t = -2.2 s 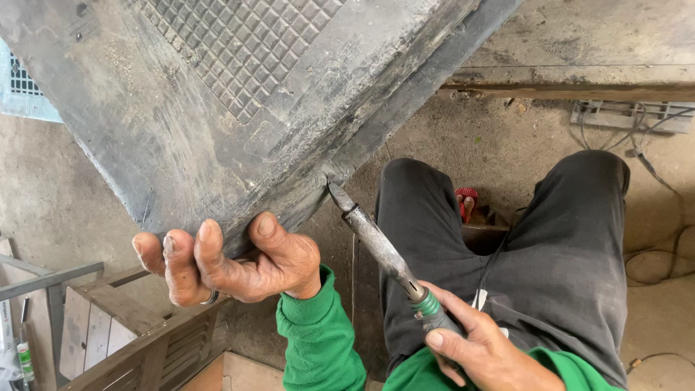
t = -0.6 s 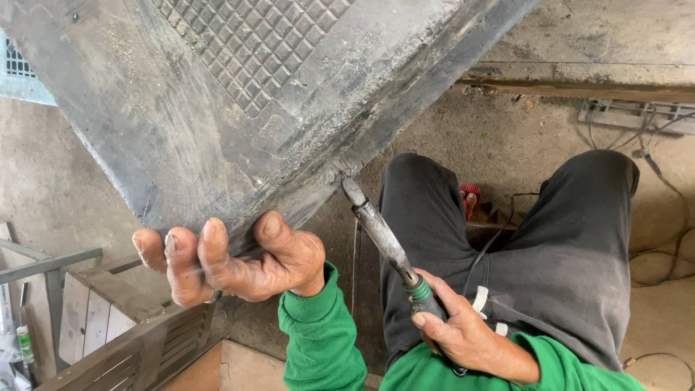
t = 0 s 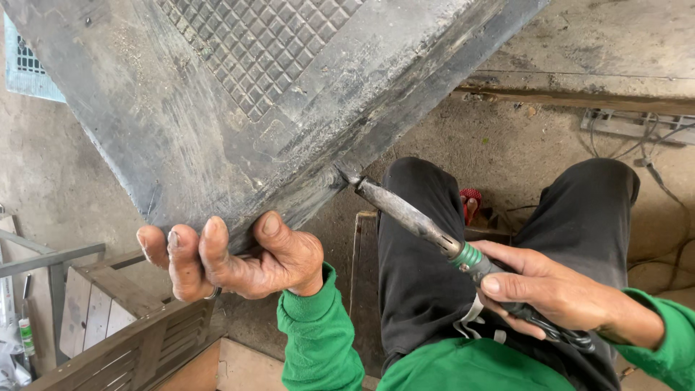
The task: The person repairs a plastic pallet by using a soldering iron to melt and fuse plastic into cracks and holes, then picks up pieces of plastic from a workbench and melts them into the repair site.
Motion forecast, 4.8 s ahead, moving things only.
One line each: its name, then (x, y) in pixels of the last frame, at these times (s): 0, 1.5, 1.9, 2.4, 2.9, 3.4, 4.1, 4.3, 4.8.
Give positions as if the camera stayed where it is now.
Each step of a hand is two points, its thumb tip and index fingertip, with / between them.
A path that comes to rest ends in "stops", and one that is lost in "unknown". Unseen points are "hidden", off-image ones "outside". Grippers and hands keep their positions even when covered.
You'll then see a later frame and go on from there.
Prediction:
green-handled soldering iron: (454, 250) (410, 273) (421, 247) (438, 219) (509, 191) (610, 78) outside outside outside
left hand: (267, 225)/(216, 219) (256, 234)/(209, 232) (260, 235)/(211, 230) (268, 231)/(219, 224) unknown
right hand: (487, 280)/(451, 254) (427, 319)/(413, 277) (439, 286)/(433, 243) (452, 245)/(447, 206) (513, 238)/(515, 193) (584, 152)/(607, 100) outside outside outside

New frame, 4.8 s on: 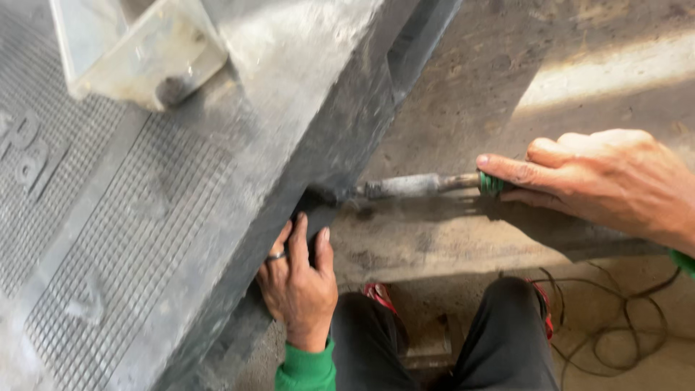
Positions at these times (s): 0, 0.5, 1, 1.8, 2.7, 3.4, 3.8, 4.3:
green-handled soldering iron: (462, 181) (686, 154) outside (665, 121) (573, 124) (595, 113) (576, 116) (573, 113)
left hand: (324, 231)/(300, 218) (331, 219)/(307, 202) (609, 276)/(588, 252) (511, 84)/(470, 52) (476, 140)/(457, 129) (484, 94)/(458, 95) (444, 123)/(420, 128) (452, 120)/(425, 123)
right hand: (526, 198)/(480, 153) outside outside outside/(669, 152) (639, 120)/(608, 113) (643, 110)/(640, 116) (620, 110)/(642, 117) (621, 108)/(642, 115)

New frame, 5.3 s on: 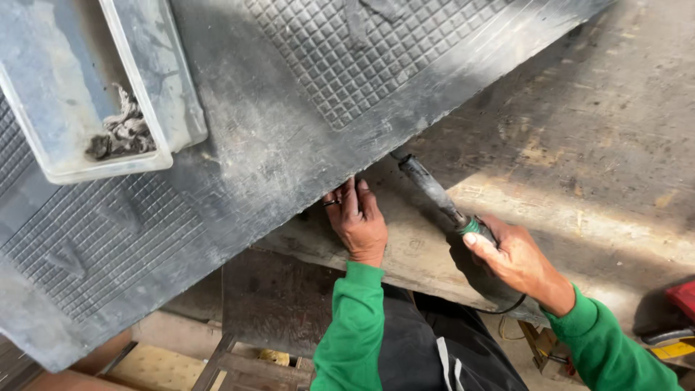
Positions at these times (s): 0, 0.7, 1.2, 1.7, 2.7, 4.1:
right hand: (467, 236)/(472, 239) (461, 236)/(472, 238) (457, 240)/(473, 237) (459, 241)/(476, 237) (463, 260)/(476, 215) (457, 263)/(462, 224)

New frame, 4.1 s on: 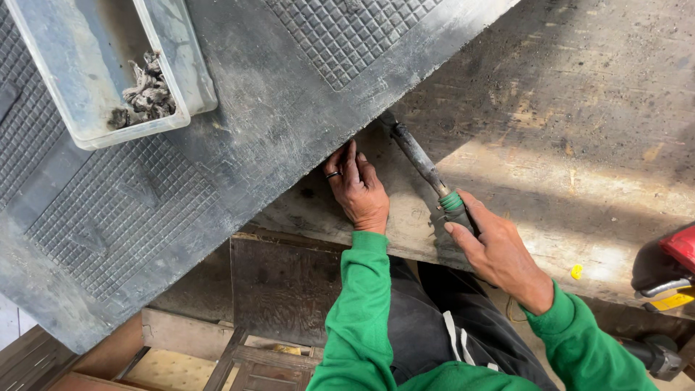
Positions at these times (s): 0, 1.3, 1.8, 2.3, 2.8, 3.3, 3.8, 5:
green-handled soldering iron: (441, 189) (446, 193) (437, 181) (450, 217) (445, 211) (444, 198) (462, 189) (476, 189)
crumpled gray wet rag: (150, 93) (150, 93) (150, 93) (157, 94) (132, 73) (103, 34) (357, 196) (370, 144)
left hand: (360, 159)/(354, 142) (361, 160)/(354, 144) (353, 211)/(345, 196) (170, 109)/(150, 66) (90, 53)/(105, 40) outside (364, 206)/(339, 169) (370, 147)/(358, 142)
right hand: (451, 228)/(455, 192) (461, 230)/(461, 191) (457, 226)/(461, 187) (459, 258)/(466, 224) (447, 248)/(457, 217) (448, 236)/(455, 203) (468, 230)/(474, 196) (483, 226)/(485, 193)

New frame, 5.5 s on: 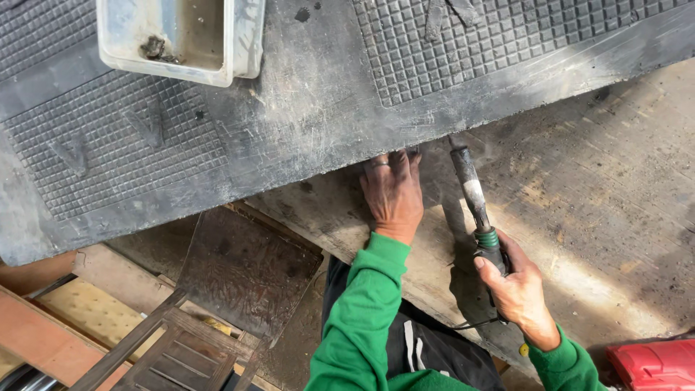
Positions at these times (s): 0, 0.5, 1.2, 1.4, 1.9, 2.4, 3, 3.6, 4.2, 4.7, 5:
green-handled soldering iron: (482, 224) (475, 218) (449, 229) (457, 221) (479, 226) (421, 238) (398, 222) (442, 225) (478, 225) (507, 217) (495, 214)
crumpled gray wet rag: (408, 152) (404, 155) (419, 196) (422, 191) (416, 192) (427, 195) (447, 208) (447, 211) (445, 204) (439, 202) (435, 200)
left hand: (420, 159)/(399, 143) (407, 171)/(402, 155) (409, 202)/(421, 182) (412, 200)/(426, 180) (410, 198)/(418, 181) (425, 202)/(432, 186) (440, 214)/(466, 201) (442, 216)/(465, 205) (436, 212)/(459, 198) (433, 208)/(454, 193) (431, 206)/(448, 191)
right hand: (478, 263)/(491, 231) (477, 258)/(485, 229) (447, 261)/(458, 232) (451, 257)/(472, 228) (480, 264)/(493, 228) (416, 274)/(423, 249) (391, 251)/(383, 230) (424, 256)/(449, 233) (476, 262)/(485, 230) (504, 256)/(528, 219) (491, 256)/(509, 222)

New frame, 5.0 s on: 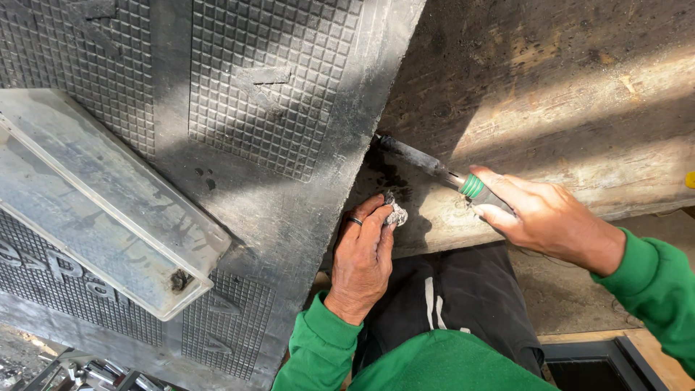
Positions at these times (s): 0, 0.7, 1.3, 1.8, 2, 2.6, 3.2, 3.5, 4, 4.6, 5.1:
green-handled soldering iron: (454, 179) (462, 192) (457, 194) (445, 201) (450, 188) (439, 198) (461, 180) (458, 180) (467, 175) (484, 194) outside
crumpled gray wet rag: (395, 213) (393, 211) (386, 207) (385, 205) (386, 204) (364, 197) (334, 178) (352, 151) (353, 176) (411, 204) (583, 313)
left hand: (390, 227)/(389, 207) (387, 223)/(385, 205) (384, 217)/(380, 202) (382, 216)/(377, 201) (383, 215)/(378, 201) (366, 207)/(355, 194) (336, 157)/(335, 161) (339, 151)/(343, 158) (348, 180)/(354, 187) (404, 198)/(405, 209) (590, 316)/(601, 273)
right hand: (483, 218)/(473, 175) (490, 224)/(481, 180) (489, 232)/(476, 197) (467, 236)/(462, 193) (471, 225)/(469, 176) (467, 232)/(459, 186) (485, 223)/(478, 180) (479, 217)/(471, 178) (486, 215)/(481, 178) (499, 247)/(496, 220) outside

